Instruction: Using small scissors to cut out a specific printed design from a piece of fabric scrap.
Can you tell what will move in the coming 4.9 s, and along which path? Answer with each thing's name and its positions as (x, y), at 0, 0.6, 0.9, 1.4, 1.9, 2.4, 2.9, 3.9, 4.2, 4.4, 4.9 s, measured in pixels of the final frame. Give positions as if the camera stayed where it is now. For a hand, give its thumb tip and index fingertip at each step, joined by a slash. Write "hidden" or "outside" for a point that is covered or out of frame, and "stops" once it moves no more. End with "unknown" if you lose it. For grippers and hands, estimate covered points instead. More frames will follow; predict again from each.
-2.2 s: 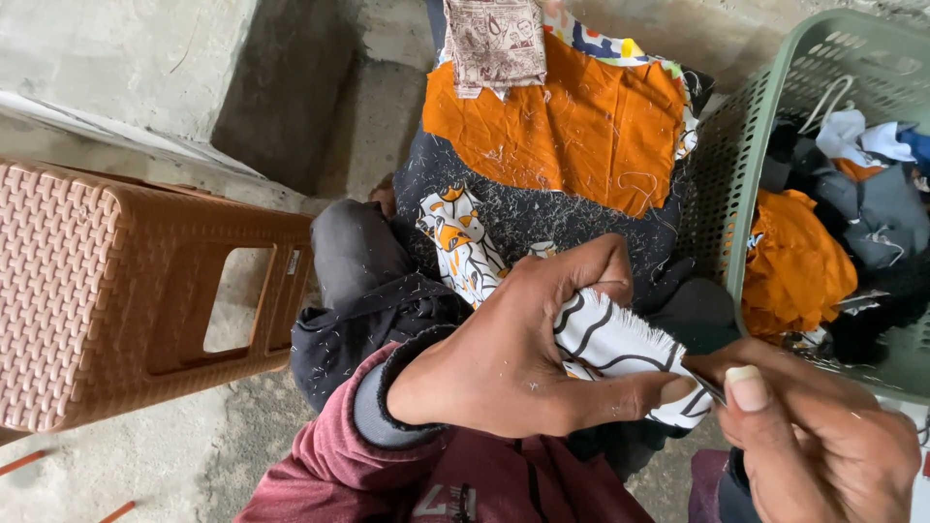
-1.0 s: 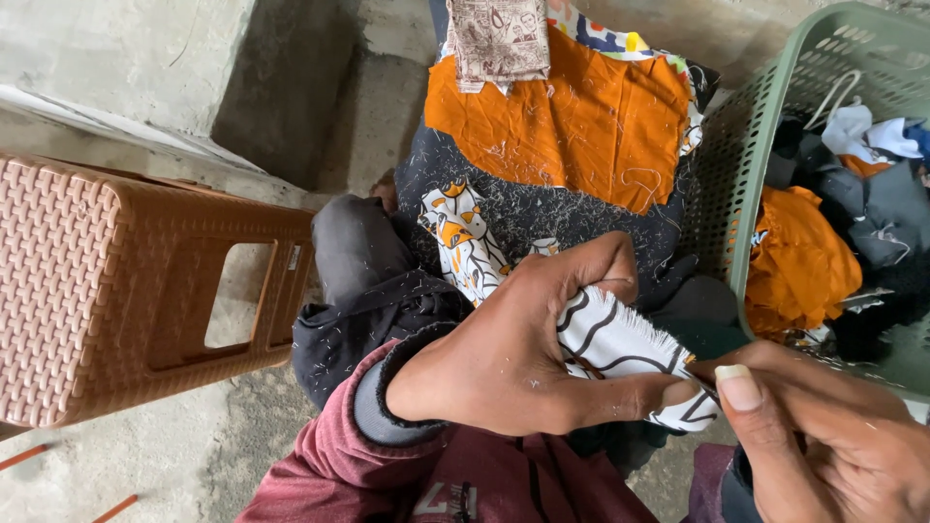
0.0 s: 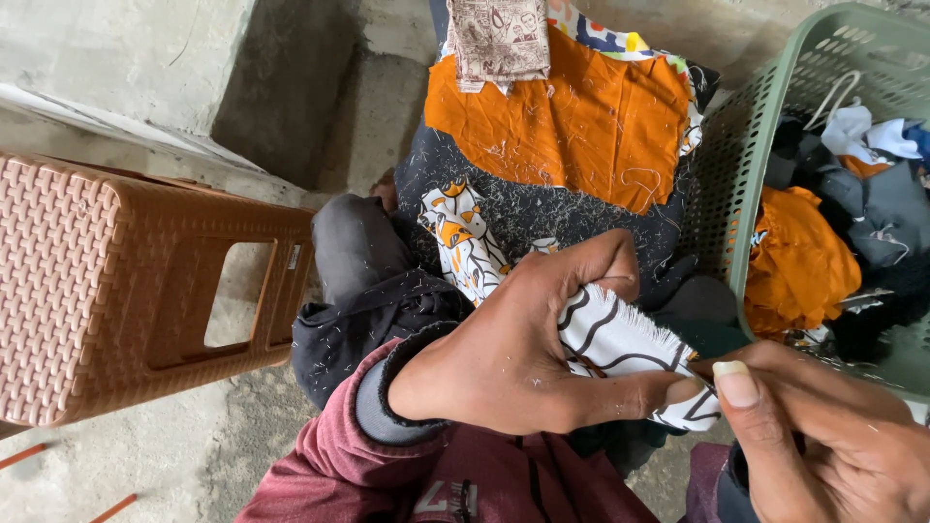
small metal scissors: (703, 379) (702, 377) (701, 375) (702, 376) (696, 372) (695, 372) (694, 370) (690, 369) stops
right hand: (725, 359)/(741, 443) (725, 359)/(704, 406) (724, 357)/(703, 406) (721, 352)/(696, 393) (714, 351)/(682, 388) (714, 351)/(706, 400) (719, 350)/(707, 409) (716, 349)/(685, 383) (707, 346)/(685, 408) (704, 351)/(695, 420) (701, 353)/(694, 410)

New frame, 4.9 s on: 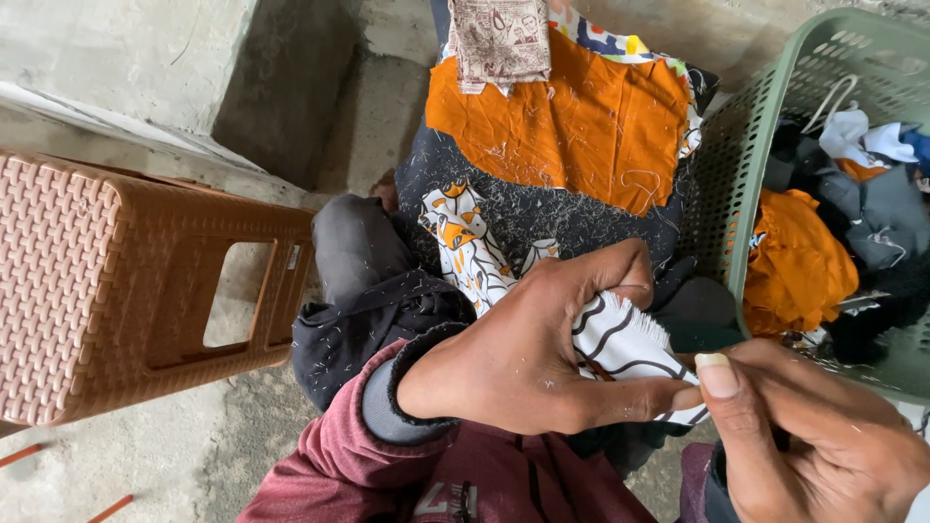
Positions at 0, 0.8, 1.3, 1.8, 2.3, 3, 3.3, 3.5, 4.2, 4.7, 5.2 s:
white duck-print fabric scrap: (620, 341) (629, 346) (628, 345) (627, 345) (627, 343) (621, 333) (619, 330) (611, 326) (631, 333) (605, 312) (613, 321)
small metal scissors: (687, 369) (690, 365) (689, 364) (686, 364) (683, 360) (733, 350) (726, 386) (743, 392) (819, 374) (794, 388) (713, 374)
left hand: (686, 391)/(604, 324) (694, 395)/(621, 331) (695, 400)/(616, 329) (690, 398)/(613, 323) (694, 399)/(621, 320) (684, 389)/(612, 317) (689, 383)/(617, 316) (680, 372)/(615, 311) (619, 299)/(552, 301) (676, 353)/(587, 301) (687, 383)/(623, 329)
right hand: (704, 352)/(696, 409) (713, 346)/(690, 406) (710, 343)/(681, 392) (706, 341)/(686, 396) (704, 341)/(687, 387) (780, 340)/(716, 350) (694, 405)/(703, 343) (685, 387)/(694, 358) (743, 356)/(735, 356) (719, 356)/(723, 379) (743, 361)/(687, 345)

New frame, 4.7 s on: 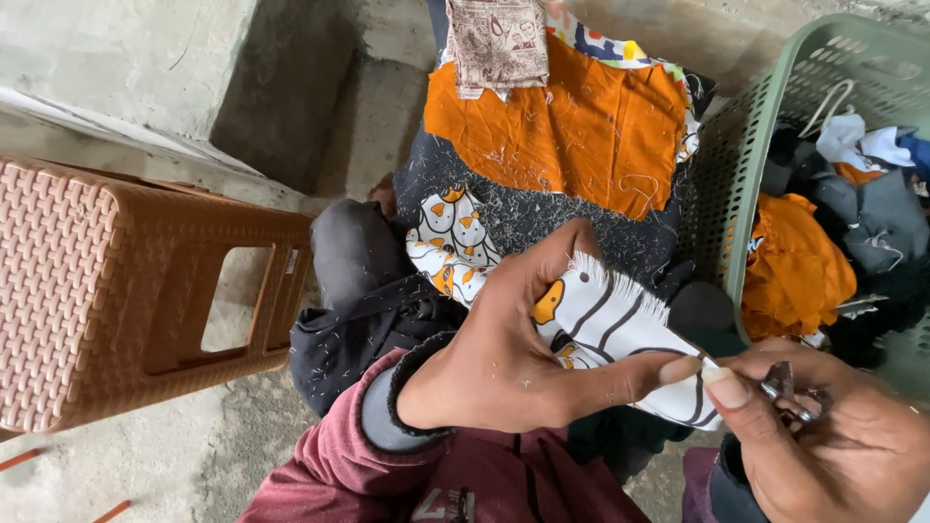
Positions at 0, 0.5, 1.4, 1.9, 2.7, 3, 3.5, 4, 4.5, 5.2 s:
white duck-print fabric scrap: (603, 320) (611, 330) (611, 319) (609, 318) (608, 318) (615, 319) (626, 322) stops
small metal scissors: (792, 395) (711, 380) (708, 379) (703, 374) (700, 369) stops
left hand: (673, 362)/(584, 309) (685, 393)/(621, 337) (678, 382)/(623, 320) (677, 382)/(623, 322) (671, 379)/(604, 317) (681, 382)/(628, 322) (685, 392)/(647, 326) (689, 393)/(642, 325) (687, 388)/(649, 326) (683, 393)/(641, 326)
right hand: (717, 363)/(721, 386) (741, 368)/(685, 351) (721, 365)/(681, 362) (727, 362)/(695, 382) (721, 355)/(679, 371) (723, 351)/(739, 452) (727, 353)/(728, 443) (720, 350)/(708, 429) (714, 350)/(692, 402) (738, 360)/(695, 348)

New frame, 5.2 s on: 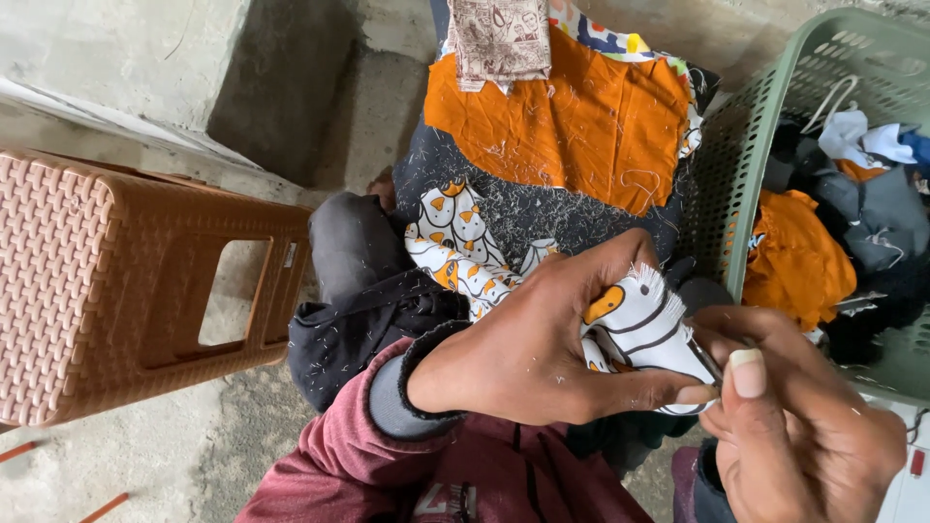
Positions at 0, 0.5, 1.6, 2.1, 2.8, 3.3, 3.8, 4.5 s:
white duck-print fabric scrap: (636, 323) (637, 326) (645, 320) (645, 323) (643, 321) (639, 322) (640, 323) (614, 303)
small metal scissors: (706, 360) (702, 363) (709, 356) (708, 356) (707, 354) (705, 358) (705, 355) (741, 379)
left hand: (691, 392)/(648, 323) (686, 396)/(644, 323) (700, 390)/(659, 308) (702, 392)/(653, 312) (698, 390)/(653, 308) (698, 393)/(655, 309) (699, 396)/(662, 310) (681, 364)/(620, 292)
right hand: (744, 358)/(699, 345) (728, 361)/(696, 402) (733, 346)/(688, 380) (726, 345)/(686, 380) (737, 352)/(694, 391) (736, 352)/(685, 345) (732, 346)/(697, 417) (674, 359)/(722, 409)

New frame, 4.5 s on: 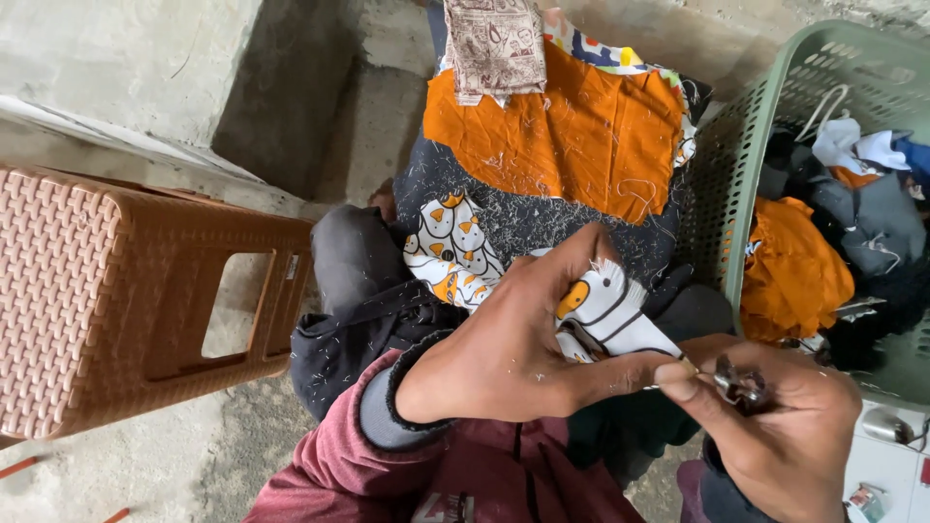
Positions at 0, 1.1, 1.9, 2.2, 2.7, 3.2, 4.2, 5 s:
white duck-print fabric scrap: (607, 309) (583, 286) (588, 295) (595, 323) (624, 344) (625, 335) stops
small metal scissors: (734, 384) (770, 369) (745, 369) (760, 409) (702, 385) (701, 376) stops
left hand: (669, 367)/(610, 298) (619, 296)/(529, 253) (649, 310)/(606, 283) (671, 359)/(592, 304) (684, 409)/(635, 337) (679, 397)/(640, 322) (687, 401)/(634, 322) (693, 402)/(638, 321)
right hand: (668, 365)/(717, 413) (710, 342)/(722, 365) (696, 338)/(711, 370) (709, 373)/(709, 390) (730, 374)/(688, 395) (720, 360)/(682, 407) (724, 362)/(683, 408) (729, 359)/(691, 419)

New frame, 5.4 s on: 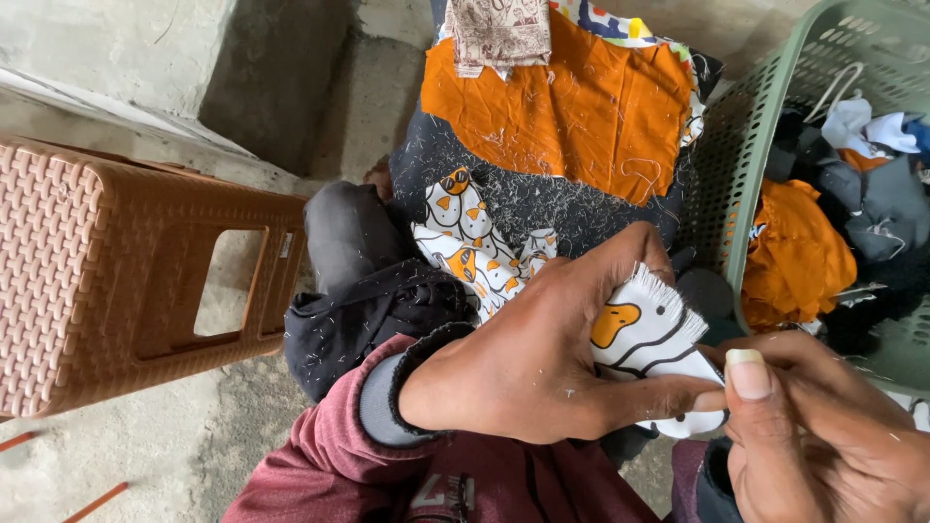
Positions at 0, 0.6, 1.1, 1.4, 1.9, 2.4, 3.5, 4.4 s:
white duck-print fabric scrap: (642, 331) (641, 329) (645, 331) (646, 331) (647, 331) (648, 332) (593, 315) (603, 343)
small metal scissors: (712, 363) (711, 362) (711, 363) (712, 362) (712, 360) (710, 358) (731, 373) (702, 383)
left hand: (708, 398)/(652, 308) (698, 396)/(652, 309) (703, 403)/(663, 308) (706, 401)/(660, 310) (708, 402)/(672, 305) (708, 398)/(672, 313) (653, 347)/(620, 305) (666, 400)/(605, 315)
right hand: (738, 350)/(704, 398) (742, 350)/(710, 409) (738, 346)/(698, 401) (739, 347)/(706, 418) (740, 343)/(705, 421) (737, 343)/(710, 405) (681, 348)/(682, 364) (732, 376)/(688, 346)

